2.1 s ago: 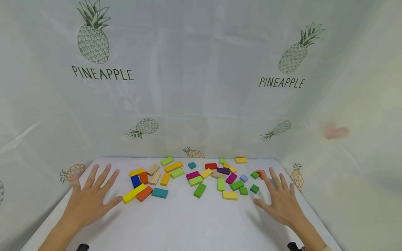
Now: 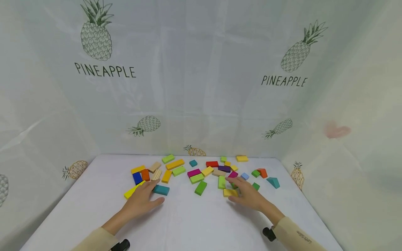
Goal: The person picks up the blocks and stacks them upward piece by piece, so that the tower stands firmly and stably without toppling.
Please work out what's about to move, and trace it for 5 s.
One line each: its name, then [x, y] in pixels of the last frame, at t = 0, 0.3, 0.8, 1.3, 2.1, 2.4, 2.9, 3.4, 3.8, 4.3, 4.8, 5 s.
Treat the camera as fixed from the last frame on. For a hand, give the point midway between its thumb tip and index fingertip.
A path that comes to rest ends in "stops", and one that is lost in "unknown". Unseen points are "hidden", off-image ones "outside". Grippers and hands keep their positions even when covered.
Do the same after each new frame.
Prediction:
teal rectangular block: [161, 190] [163, 190] [165, 192] [166, 193] [165, 195] [165, 195] [168, 200] [178, 206] [183, 208] stops
yellow rectangular block: [231, 193] [231, 193] [230, 193] [229, 195] [228, 198] [227, 198] [227, 199] [222, 200] [214, 204] [205, 208] [200, 208] [198, 209]
left hand: [161, 192] [163, 193] [166, 195] [169, 196] [166, 198] [167, 198] [171, 204] [181, 211] [187, 213] stops
right hand: [228, 191] [227, 193] [228, 196] [227, 198] [227, 202] [227, 202] [226, 202] [220, 204] [213, 208] [203, 212] [198, 213] [196, 213]

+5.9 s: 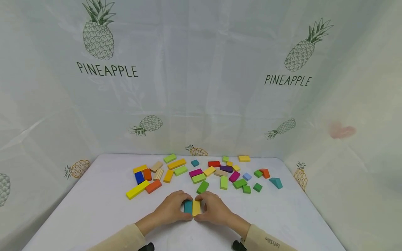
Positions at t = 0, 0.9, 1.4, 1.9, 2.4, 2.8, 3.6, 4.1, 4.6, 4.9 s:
green rectangular block: [203, 187] [202, 187] [205, 190] [206, 206] stops
right hand: [194, 212] [203, 191] [205, 193] [205, 210] [203, 213] [201, 213] [213, 196] [223, 183] [222, 187] [221, 191]

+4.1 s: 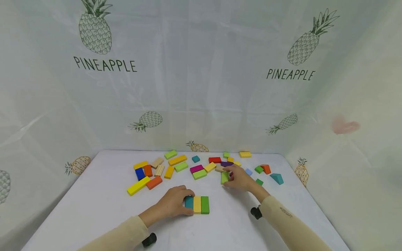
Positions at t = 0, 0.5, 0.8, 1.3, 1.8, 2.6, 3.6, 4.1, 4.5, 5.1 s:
light green rectangular block: [224, 178] [224, 181] [223, 185] [216, 201] [213, 204] stops
light green rectangular block: [200, 174] [200, 174] [200, 174] [200, 174] [200, 174] [200, 174] [199, 175] [199, 176] [199, 178] [194, 189]
right hand: [224, 179] [223, 184] [222, 188] [214, 204] [210, 209] [208, 210] [204, 178] [202, 181] [201, 182] [196, 191]

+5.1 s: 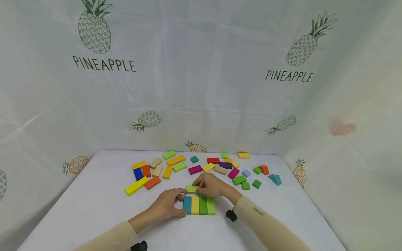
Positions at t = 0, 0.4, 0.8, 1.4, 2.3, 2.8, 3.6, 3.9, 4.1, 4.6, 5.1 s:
yellow rectangular block: [209, 167] [209, 167] [209, 167] [209, 167] [208, 168] [207, 172] [208, 186] [207, 189] [206, 190] [205, 192] [204, 192]
right hand: [194, 192] [194, 194] [193, 195] [200, 183] [208, 170] [206, 175] [207, 189] [206, 191] [206, 192] [203, 197] [203, 204]

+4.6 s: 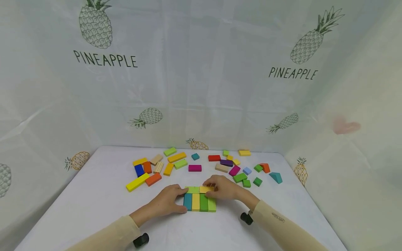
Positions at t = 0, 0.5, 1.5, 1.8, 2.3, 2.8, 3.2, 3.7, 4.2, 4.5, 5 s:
light green rectangular block: [212, 204] [212, 204] [210, 196] stops
right hand: [204, 194] [204, 202] [202, 198] [204, 198] [205, 198] [204, 198] [204, 199] [217, 179] [223, 171] [222, 171] [219, 174]

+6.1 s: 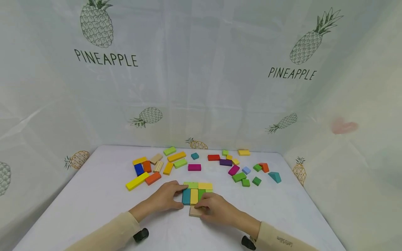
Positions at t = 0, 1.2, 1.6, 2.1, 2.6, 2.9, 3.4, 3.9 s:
right hand: [198, 217] [191, 214] [191, 214] [203, 193] [213, 169] [200, 169] [195, 169] [200, 171]

